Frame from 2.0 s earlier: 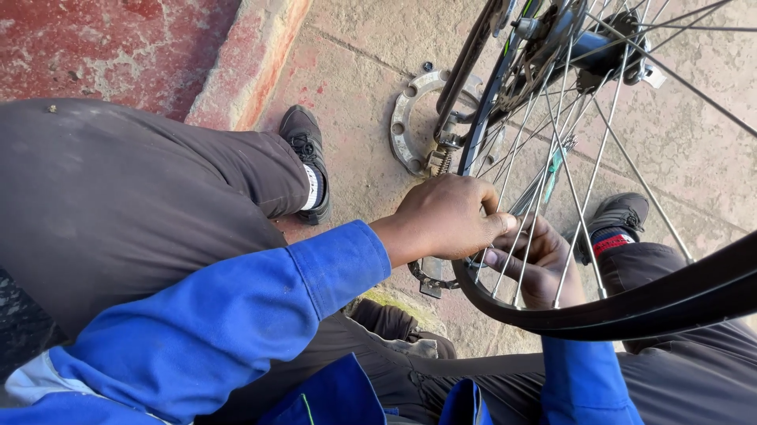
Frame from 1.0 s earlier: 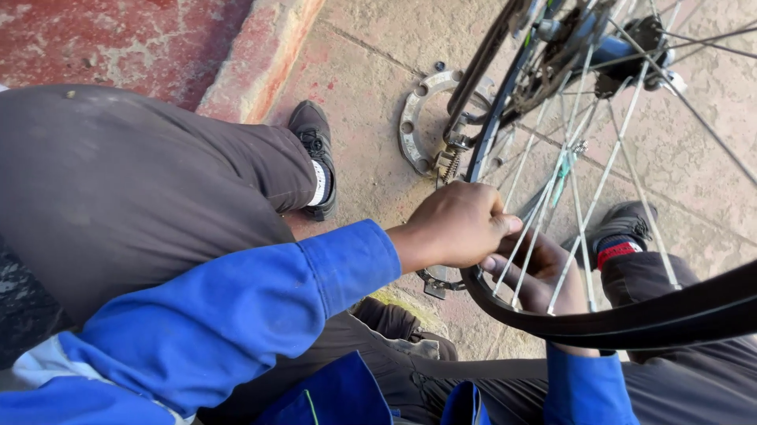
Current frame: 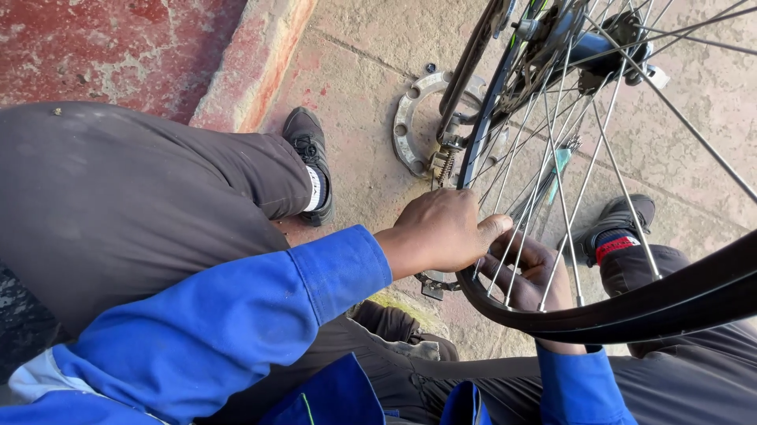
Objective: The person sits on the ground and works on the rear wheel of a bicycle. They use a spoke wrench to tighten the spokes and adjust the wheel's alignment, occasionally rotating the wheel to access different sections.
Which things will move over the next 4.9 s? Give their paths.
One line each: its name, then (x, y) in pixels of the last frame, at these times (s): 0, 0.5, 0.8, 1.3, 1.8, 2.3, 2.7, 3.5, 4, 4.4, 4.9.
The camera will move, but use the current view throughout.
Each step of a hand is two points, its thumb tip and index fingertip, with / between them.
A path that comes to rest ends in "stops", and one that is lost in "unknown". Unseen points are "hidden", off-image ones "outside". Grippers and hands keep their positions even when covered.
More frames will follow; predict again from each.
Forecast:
black spoked bicycle wheel: (597, 151) (600, 151) (604, 156) (607, 150) (611, 148) (615, 151) stops
round metal spoke wrench: (480, 262) (481, 262) (482, 262) (483, 262) (486, 260) (493, 259) (498, 249) (485, 255) stops
left hand: (507, 221)/(466, 232) (510, 222)/(470, 235) (507, 227)/(482, 234) (509, 227)/(482, 237) (508, 227)/(488, 234) (512, 204)/(481, 213) (513, 192)/(486, 218) (494, 219)/(487, 219) (488, 218)/(485, 223) (489, 217)/(486, 228) (496, 224)/(486, 236)
right hand: (474, 260)/(482, 265) (473, 261)/(478, 264) (472, 259)/(477, 259) (472, 257)/(480, 261) (479, 250)/(484, 253) (484, 255)/(491, 244) (493, 244)/(505, 228) (479, 252)/(486, 248) (479, 250)/(485, 247) (480, 256)/(486, 250) (473, 256)/(480, 251)

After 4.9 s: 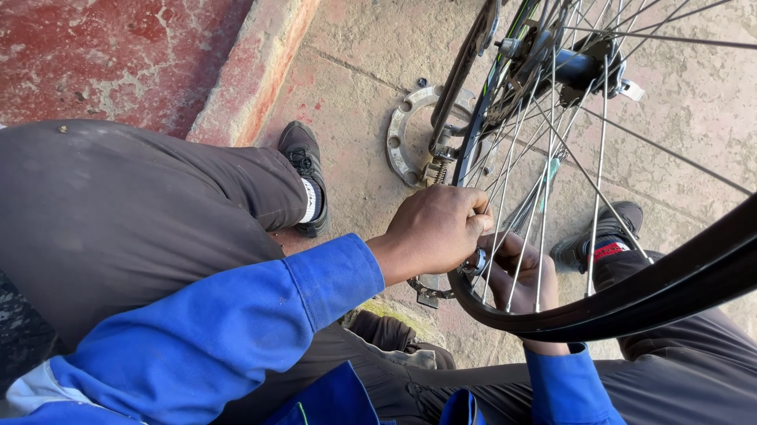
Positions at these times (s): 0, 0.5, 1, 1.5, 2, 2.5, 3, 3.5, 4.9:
right hand: (464, 257)/(470, 252) (466, 261)/(463, 250) (458, 272)/(462, 255) (456, 269)/(461, 264) (463, 267)/(463, 264) (467, 270)/(466, 249) (477, 269)/(478, 245) (475, 264)/(476, 245) (473, 247)/(476, 243)

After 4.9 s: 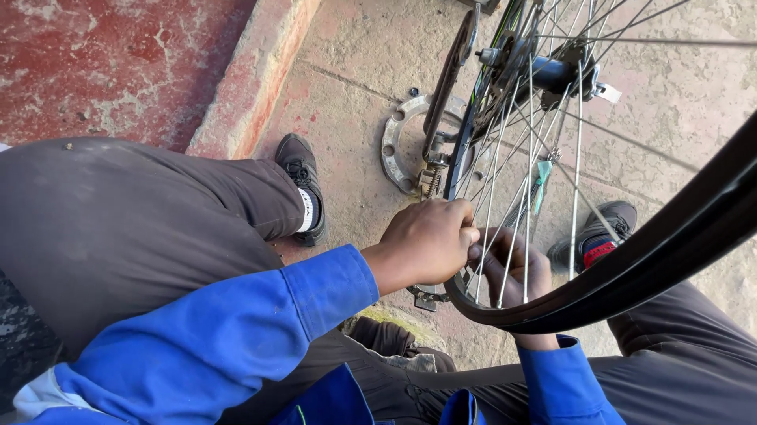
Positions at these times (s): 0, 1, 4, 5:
black spoked bicycle wheel: (580, 151) (588, 161) (568, 183) (518, 175)
left hand: (470, 236)/(461, 241) (530, 146)/(508, 195) (427, 344)/(334, 355) (475, 148)/(454, 203)
right hand: (465, 249)/(468, 245) (505, 241)/(511, 239) (507, 244)/(512, 239) (526, 242)/(523, 226)

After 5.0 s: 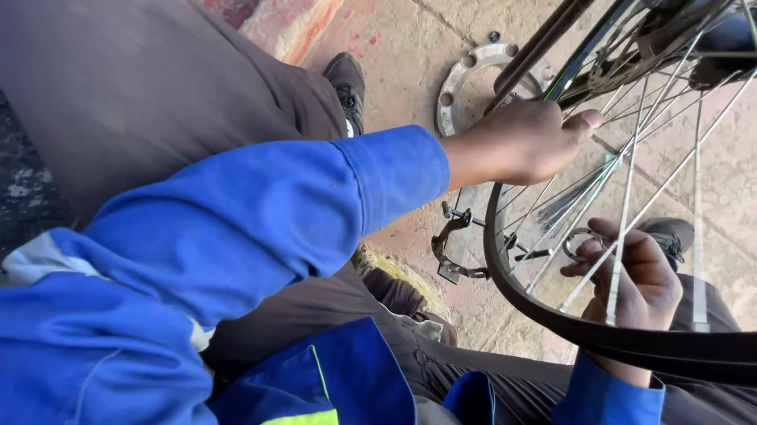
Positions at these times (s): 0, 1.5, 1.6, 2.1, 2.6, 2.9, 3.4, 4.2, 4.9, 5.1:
black spoked bicycle wheel: (639, 159) (642, 183) (634, 179) (585, 173) (607, 160) (608, 161) (621, 161) (620, 156) stops
round metal spoke wrench: (582, 244) (569, 249) (568, 247) (560, 246) (561, 242) (562, 240) (552, 239) (531, 243) (509, 248) (501, 245)
left hand: (593, 115)/(540, 175) (708, 135)/(747, 41) (710, 161)/(720, 160) (626, 140)/(578, 172) (599, 156)/(536, 199) (613, 153)/(555, 195) (538, 157)/(513, 176) (559, 199)/(546, 195) (552, 210)/(537, 207) (554, 208)/(540, 202)
right hand: (606, 242)/(605, 224) (580, 246)/(583, 230) (583, 244)/(589, 225) (577, 246)/(583, 230) (581, 242)/(591, 223) (577, 239)/(583, 221) (570, 240)/(573, 225) (536, 239)/(545, 226) (510, 241)/(524, 227) (512, 244)/(524, 227)

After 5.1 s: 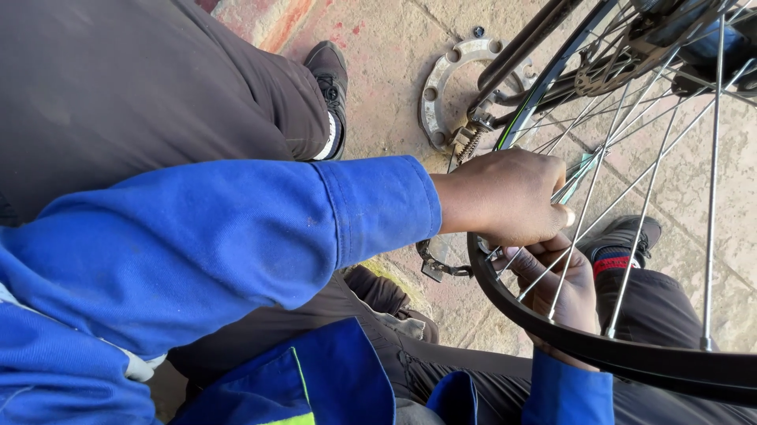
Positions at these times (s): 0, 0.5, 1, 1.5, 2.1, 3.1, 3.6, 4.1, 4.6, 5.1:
black spoked bicycle wheel: (629, 165) (632, 164) (633, 165) (629, 159) (637, 156) stops
round metal spoke wrench: (493, 250) (500, 254) (500, 255) (501, 256) hidden (488, 250) (500, 244) (515, 248) hidden hidden
left hand: (554, 218)/(538, 209) (552, 216)/(537, 211) (550, 217)/(540, 209) (552, 214)/(544, 192) (536, 233)/(502, 237) (590, 202)/(509, 209) (558, 174)/(515, 214) (528, 209)/(521, 217) (530, 207)/(523, 222) (527, 212)/(520, 224)
right hand: (505, 250)/(517, 233) (524, 248)/(527, 229) (527, 248)/(528, 236) (525, 253)/(519, 232) (510, 252)/(524, 227) (507, 251)/(502, 239) (509, 253)/(523, 245) (515, 241)/(529, 232) (503, 240)/(515, 238) (503, 248)/(513, 233)

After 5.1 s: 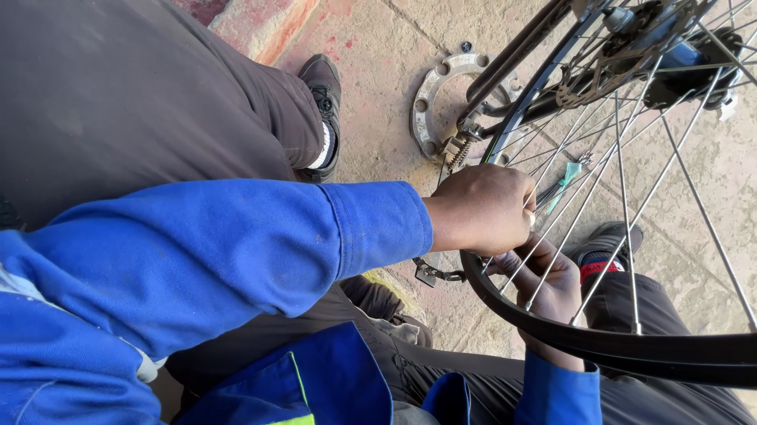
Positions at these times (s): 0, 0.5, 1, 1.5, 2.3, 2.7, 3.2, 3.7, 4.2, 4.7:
black spoked bicycle wheel: (621, 164) (622, 162) (624, 159) (637, 166) (630, 163) (632, 165) (632, 167) (628, 162) stops
right hand: (495, 253)/(504, 238) (492, 258)/(507, 233) (505, 271)/(513, 244) (489, 261)/(501, 244) (498, 249)/(507, 246) (486, 264)/(503, 254) (485, 255)/(493, 247) (488, 255)/(503, 240) (489, 256)/(507, 240) (523, 238)/(515, 231)

